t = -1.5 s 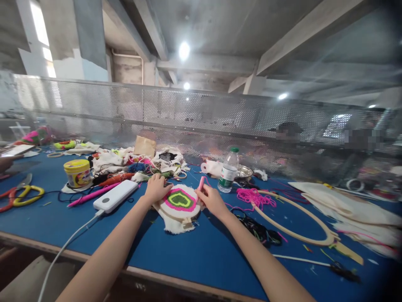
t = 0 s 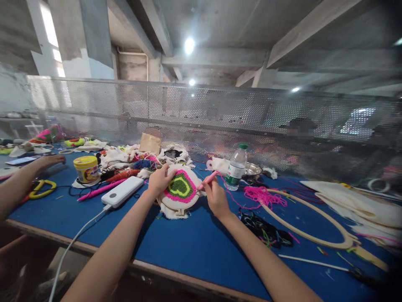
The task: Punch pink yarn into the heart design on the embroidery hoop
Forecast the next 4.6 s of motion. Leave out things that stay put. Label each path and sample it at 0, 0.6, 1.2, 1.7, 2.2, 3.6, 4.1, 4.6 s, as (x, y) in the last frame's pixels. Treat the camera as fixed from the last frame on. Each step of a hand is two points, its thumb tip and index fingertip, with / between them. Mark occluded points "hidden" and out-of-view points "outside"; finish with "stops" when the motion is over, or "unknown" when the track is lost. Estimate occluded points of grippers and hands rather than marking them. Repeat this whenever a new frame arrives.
embroidery hoop with heart design: (180, 188) (180, 188) (180, 187) (179, 187) (180, 187) (182, 187) (180, 190) (189, 188)
pink punch needle: (209, 180) (200, 181) (215, 175) (201, 181) (209, 178) (210, 173) (202, 183) (213, 177)
left hand: (175, 171)/(170, 171) (176, 170)/(170, 171) (176, 170)/(172, 171) (175, 170)/(170, 172) (175, 170)/(170, 173) (178, 169)/(173, 171) (177, 173)/(174, 178) (179, 177)/(169, 187)
right hand: (204, 182)/(202, 183) (196, 186)/(197, 188) (209, 178)/(206, 179) (197, 186)/(197, 189) (203, 183)/(202, 182) (203, 180)/(201, 182) (199, 187)/(197, 187) (206, 182)/(205, 182)

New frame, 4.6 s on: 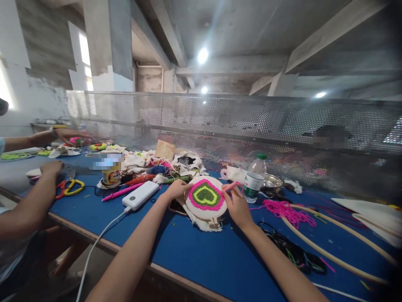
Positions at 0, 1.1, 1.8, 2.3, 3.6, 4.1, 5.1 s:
embroidery hoop with heart design: (206, 196) (195, 194) stops
pink punch needle: (230, 186) (225, 186) (223, 188) (214, 198) (228, 189) (216, 193) (225, 189)
left hand: (194, 184)/(184, 194) (188, 172)/(185, 181) stops
right hand: (223, 191)/(221, 191) (219, 192)/(216, 191) (215, 195)/(214, 193) (208, 198)/(208, 199) (218, 193)/(216, 191) (212, 196)/(211, 199) (218, 192)/(216, 191)

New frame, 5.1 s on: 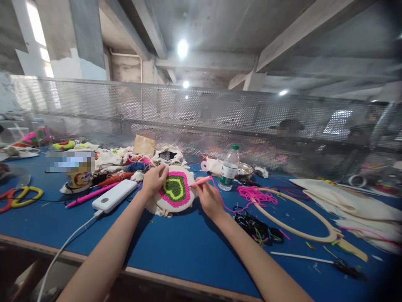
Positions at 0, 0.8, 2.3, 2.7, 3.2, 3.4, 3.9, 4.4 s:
pink punch needle: (202, 181) (204, 180) (200, 183) (195, 187) (190, 182) stops
left hand: (168, 169)/(166, 176) (168, 169)/(166, 176) (168, 169)/(165, 176) (170, 169)/(167, 175) (158, 172)/(155, 178) stops
right hand: (195, 185)/(193, 184) (197, 183)/(196, 181) (192, 185)/(191, 186) (189, 188)/(188, 190) (199, 200)/(196, 199) (204, 198)/(198, 197) (204, 199)/(197, 202) (204, 201)/(197, 205)

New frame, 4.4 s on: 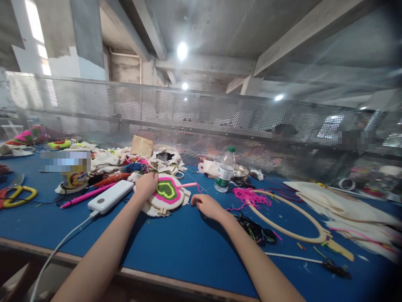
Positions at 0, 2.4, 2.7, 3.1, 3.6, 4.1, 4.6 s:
embroidery hoop with heart design: (166, 190) (170, 183) (171, 185) (173, 186) (174, 189) stops
pink punch needle: (188, 185) (190, 186) (193, 188) (198, 183) (192, 190) (201, 181) (199, 182)
left hand: (157, 174)/(154, 180) (162, 169)/(163, 168) unknown
right hand: (200, 202)/(193, 206) (182, 204)/(179, 190) (183, 201)/(181, 197) (190, 186)/(190, 185) (187, 193)/(187, 193) (195, 184)/(195, 183) (193, 186)/(193, 186)

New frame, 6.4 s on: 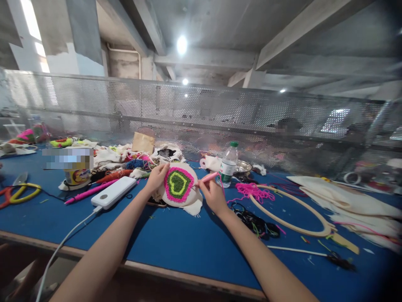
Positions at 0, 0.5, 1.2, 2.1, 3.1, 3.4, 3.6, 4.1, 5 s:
pink punch needle: (208, 178) (203, 181) (207, 175) (205, 175) (201, 178) (207, 175) (208, 174) (195, 181) (199, 181)
right hand: (200, 181)/(201, 183) (197, 184)/(197, 185) (200, 180)/(199, 179) (199, 180)/(199, 178) (196, 182)/(195, 182) (198, 180)/(197, 180) (200, 179)/(200, 178) (193, 184)/(192, 186) (196, 185)/(194, 185)

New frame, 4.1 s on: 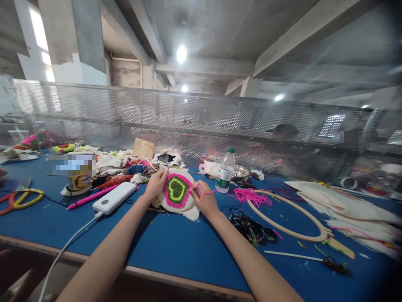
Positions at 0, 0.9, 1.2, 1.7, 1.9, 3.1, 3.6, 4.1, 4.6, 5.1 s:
embroidery hoop with heart design: (177, 190) (178, 191) (178, 191) (178, 193) (176, 192) (194, 193) (188, 179) (186, 174) (174, 179) (177, 187)
pink punch needle: (194, 186) (198, 186) (202, 180) (206, 179) (195, 184) (218, 172) (220, 176) (218, 178) (191, 196) (189, 194)
left hand: (169, 171)/(167, 180) (169, 172)/(167, 180) (169, 172)/(168, 180) (170, 173)/(166, 181) (170, 172)/(166, 181) (176, 196)/(166, 199) (165, 170)/(167, 174) (173, 176)/(175, 177) (160, 165)/(164, 171) (167, 170)/(167, 179)
right hand: (192, 189)/(191, 191) (195, 190)/(193, 191) (196, 187)/(195, 184) (198, 184)/(197, 183) (191, 189)/(191, 189) (212, 177)/(210, 180) (209, 178)/(209, 179) (205, 179)/(206, 178) (184, 197)/(182, 198) (182, 199)/(182, 199)

